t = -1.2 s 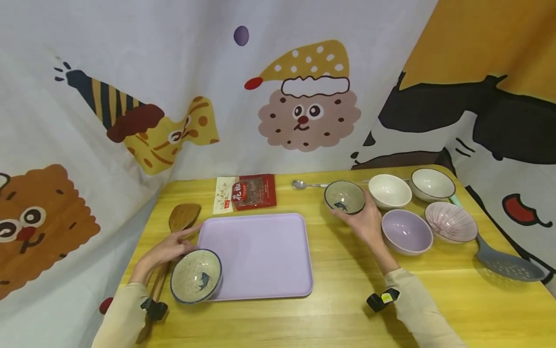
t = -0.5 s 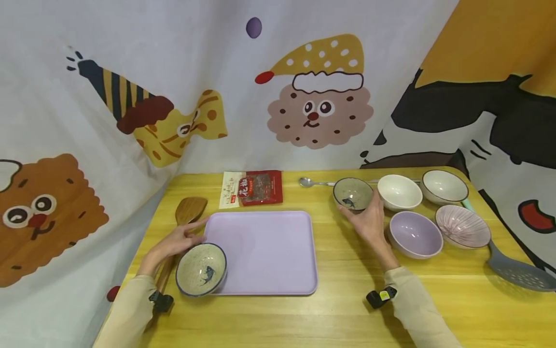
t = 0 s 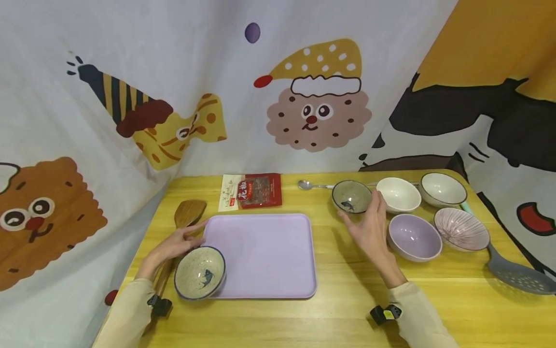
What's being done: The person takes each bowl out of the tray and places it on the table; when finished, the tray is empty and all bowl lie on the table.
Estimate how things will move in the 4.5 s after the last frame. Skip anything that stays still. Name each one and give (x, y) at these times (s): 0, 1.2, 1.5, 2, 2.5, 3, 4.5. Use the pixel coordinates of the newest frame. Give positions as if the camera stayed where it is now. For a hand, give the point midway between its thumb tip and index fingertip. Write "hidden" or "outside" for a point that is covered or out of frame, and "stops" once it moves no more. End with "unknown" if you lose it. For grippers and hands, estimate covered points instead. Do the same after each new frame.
beige bowl with dark rim and blue fish motif: (200, 273) (200, 273) (200, 273) (198, 273) (202, 267) (226, 251) (336, 229)
right hand: (358, 201) (224, 251) (206, 268) (200, 273) (203, 269) (228, 252) (341, 230)

